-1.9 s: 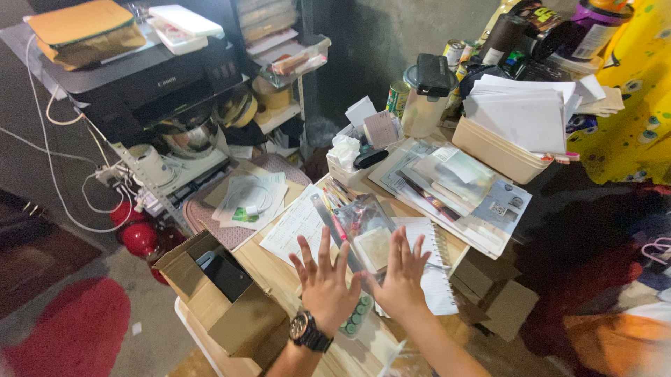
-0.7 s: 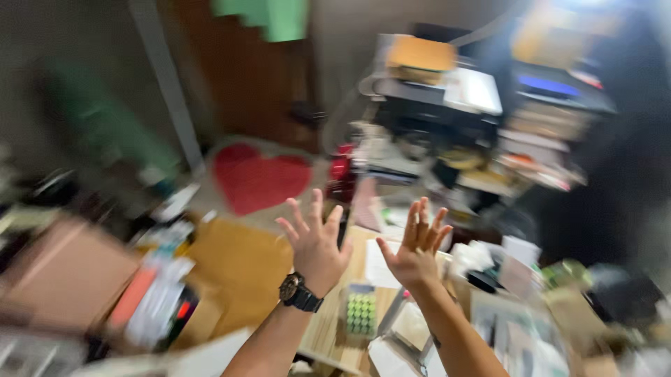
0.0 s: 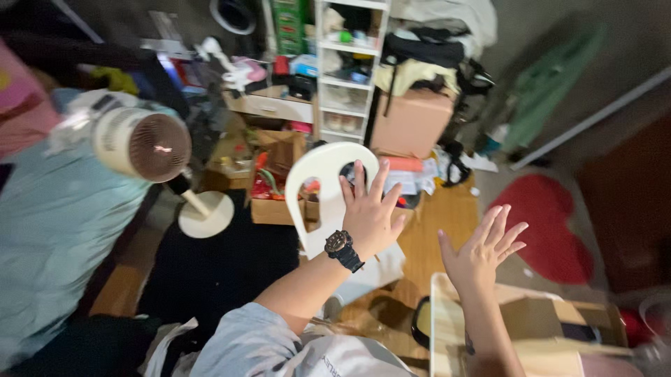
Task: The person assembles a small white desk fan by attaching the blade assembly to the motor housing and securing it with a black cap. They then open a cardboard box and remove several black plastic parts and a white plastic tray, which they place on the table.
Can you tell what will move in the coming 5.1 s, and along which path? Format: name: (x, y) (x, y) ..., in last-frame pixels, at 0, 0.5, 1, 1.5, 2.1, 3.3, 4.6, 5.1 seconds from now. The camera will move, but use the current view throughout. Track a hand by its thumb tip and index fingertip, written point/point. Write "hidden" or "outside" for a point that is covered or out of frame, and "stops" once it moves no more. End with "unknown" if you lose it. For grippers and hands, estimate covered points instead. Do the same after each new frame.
small white clip fan with pink base: (229, 65) (229, 65) (229, 65) (229, 65) (229, 65) (229, 65) (213, 77) (203, 69)
left hand: (401, 219)/(398, 187) (331, 202)/(324, 169) (288, 196)/(276, 165) (247, 190)/(232, 163) (207, 167)/(198, 144) (220, 96)/(209, 80) (210, 76)/(211, 64) (183, 52)/(192, 38)
right hand: (440, 234)/(499, 209) (373, 211)/(420, 180) (327, 198)/(365, 159) (283, 188)/(312, 147) (242, 160)/(267, 125) (232, 122)/(248, 94) (237, 122)/(245, 127) (266, 97)/(265, 100)

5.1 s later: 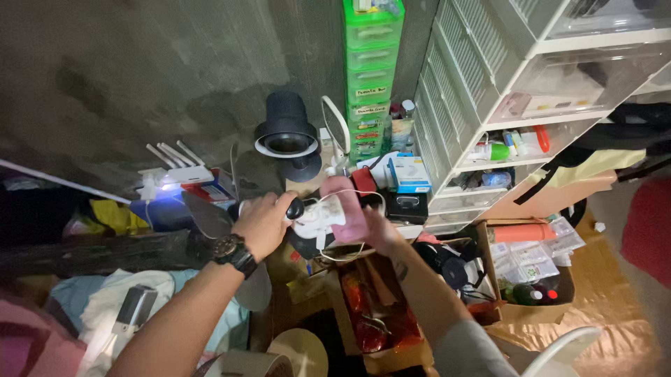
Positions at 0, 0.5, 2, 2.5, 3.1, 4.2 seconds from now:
small white clip fan with pink base: (296, 214) (321, 211) hidden hidden outside hidden
black motor cap: (295, 208) (320, 188) hidden outside outside hidden
left hand: (288, 223)/(294, 195) (310, 208)/(333, 173) unknown
right hand: (375, 209)/(364, 207) (393, 216)/(365, 211) unknown

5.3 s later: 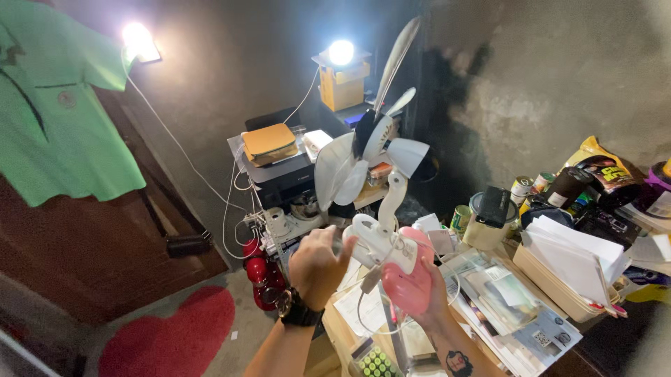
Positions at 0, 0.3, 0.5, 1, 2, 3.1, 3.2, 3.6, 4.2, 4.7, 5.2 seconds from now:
small white clip fan with pink base: (393, 178) (371, 193) (342, 193) (317, 212) (362, 226) (360, 221) (360, 220) (373, 211) (366, 213) (358, 215) (348, 214)
black motor cap: (425, 168) (386, 177) (364, 182) (306, 193) (388, 221) (389, 219) (390, 219) (396, 206) (390, 210) (382, 209) (379, 208)
left hand: (355, 240)/(332, 224) (363, 215)/(356, 195) (342, 189)/(352, 193) (286, 193)/(323, 199) (362, 211)/(374, 219) (360, 202)/(377, 217) (362, 202)/(376, 216) (384, 205)/(387, 206) (369, 197)/(375, 202) (355, 189)/(371, 201) (336, 182)/(366, 206)
right hand: (425, 259)/(405, 242) (410, 262)/(389, 251) (400, 261)/(382, 256) (386, 305)/(391, 278) (378, 234)/(382, 212) (379, 231)/(389, 212) (382, 232)/(391, 211) (407, 189)/(391, 196) (398, 191)/(387, 198) (394, 187)/(383, 196) (398, 179)/(377, 194)

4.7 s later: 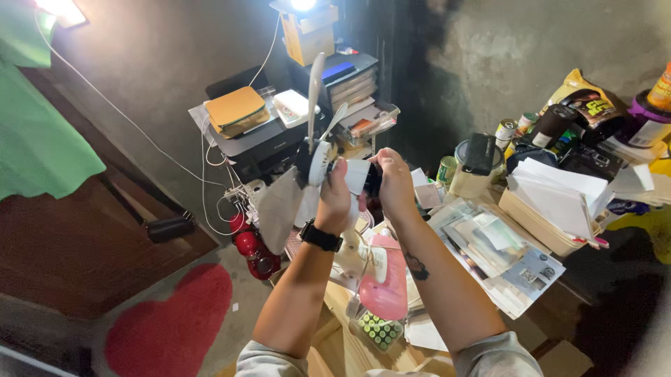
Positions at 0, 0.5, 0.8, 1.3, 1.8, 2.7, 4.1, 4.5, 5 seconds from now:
small white clip fan with pink base: (346, 188) (335, 189) (328, 189) (325, 189) (323, 191) (298, 304) (374, 189) stops
black motor cap: (373, 179) (369, 180) (366, 184) (361, 185) (353, 186) hidden (407, 189) stops
left hand: (341, 159)/(361, 171) (318, 154)/(355, 178) (303, 153)/(346, 180) (300, 149)/(341, 180) (299, 156)/(336, 182) (227, 262)/(267, 241) (362, 173)/(384, 180) (366, 172)/(389, 179) (368, 173)/(390, 183)
right hand: (386, 154)/(373, 165) (390, 145)/(366, 165) (395, 148)/(362, 167) (389, 148)/(356, 170) (376, 153)/(349, 169) (439, 220)/(413, 241) (420, 175)/(406, 175) (423, 175)/(412, 174) (425, 175)/(413, 172)

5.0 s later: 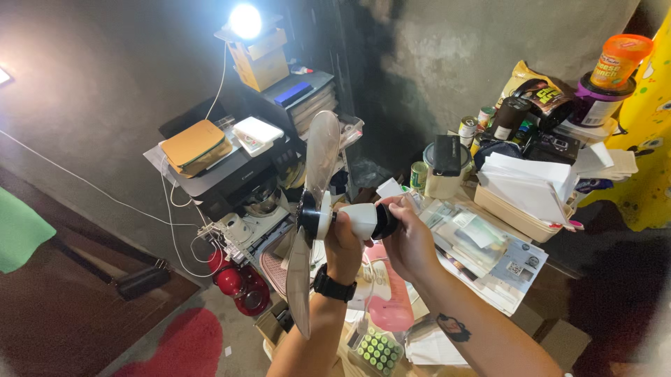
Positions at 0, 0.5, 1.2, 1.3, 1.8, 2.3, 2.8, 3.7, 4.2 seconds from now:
small white clip fan with pink base: (352, 225) (354, 227) (359, 226) (362, 228) (370, 231) (388, 234) (428, 244) (480, 273) (461, 265)
black motor cap: (384, 221) (384, 221) (390, 221) (394, 224) (399, 225) (413, 230) (457, 243) (507, 290) (468, 280)
left hand: (339, 212)/(365, 216) (336, 214)/(364, 217) (345, 214)/(370, 219) (348, 218)/(366, 217) (364, 230)/(368, 220) (383, 231)/(391, 220) (426, 242)/(427, 233) (470, 247)/(499, 249) (433, 231)/(482, 281)
right hand: (397, 206)/(385, 204) (395, 207)/(381, 205) (408, 200)/(391, 205) (414, 201)/(394, 208) (420, 205)/(398, 212) (437, 212)/(412, 217) (474, 227)/(452, 231) (530, 244)/(495, 256) (551, 265)/(533, 248)

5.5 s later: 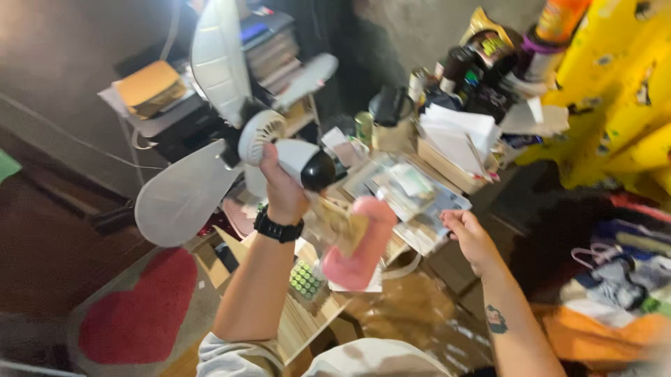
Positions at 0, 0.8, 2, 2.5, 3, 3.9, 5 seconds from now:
small white clip fan with pink base: (291, 168) (394, 119) (454, 132) (469, 131) (468, 138) (314, 176) (314, 176)
black motor cap: (318, 171) (410, 118) hidden hidden hidden hidden hidden
brown cardboard box: (220, 259) (220, 259) (220, 259) (220, 259) (220, 259) (220, 259) (243, 238)
left hand: (261, 145)/(304, 149) (389, 119)/(392, 117) (443, 160)/(445, 159) (460, 172)/(451, 150) (462, 178)/(449, 161) (292, 212)/(295, 201) (233, 272)/(232, 271)
right hand: (449, 217)/(444, 217) (434, 206)/(452, 189) (432, 209)/(445, 187) (440, 217)/(457, 190) (443, 231)/(463, 209) (295, 271)/(293, 240) (264, 242)/(265, 220)

